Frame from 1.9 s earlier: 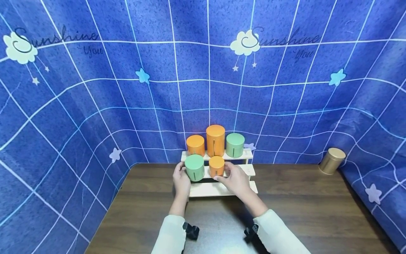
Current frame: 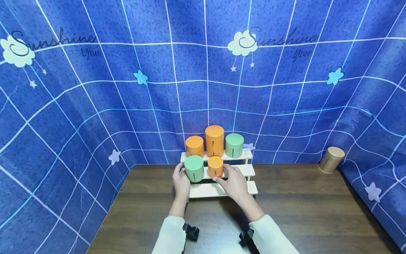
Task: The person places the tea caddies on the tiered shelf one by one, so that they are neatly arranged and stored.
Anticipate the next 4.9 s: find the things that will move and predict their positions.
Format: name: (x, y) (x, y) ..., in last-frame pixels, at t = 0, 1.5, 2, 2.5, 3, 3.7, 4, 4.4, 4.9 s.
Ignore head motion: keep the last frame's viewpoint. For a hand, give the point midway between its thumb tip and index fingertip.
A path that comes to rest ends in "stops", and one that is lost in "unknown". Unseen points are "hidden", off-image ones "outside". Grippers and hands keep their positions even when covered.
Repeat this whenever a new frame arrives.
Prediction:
right hand: (214, 172) (219, 170) (223, 175) (238, 173) (258, 166) (286, 159) (297, 157) (308, 157) (317, 158)

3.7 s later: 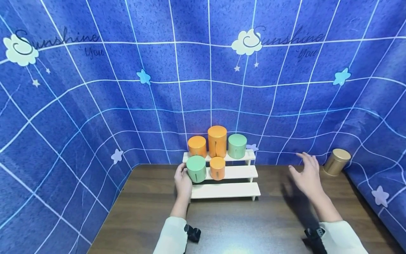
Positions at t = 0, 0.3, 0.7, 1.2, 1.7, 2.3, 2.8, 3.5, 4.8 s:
gold tea caddy: (337, 162) (337, 162) (337, 162) (337, 162) (337, 162) (336, 162) (335, 162) (312, 160) (272, 162)
right hand: (289, 160) (301, 159) (312, 159) (321, 160) (327, 162) (331, 159) (331, 160) (316, 154) (271, 155)

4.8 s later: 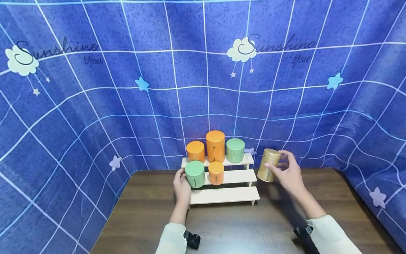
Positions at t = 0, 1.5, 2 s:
gold tea caddy: (269, 165) (242, 168) hidden
right hand: (269, 158) (240, 165) unknown

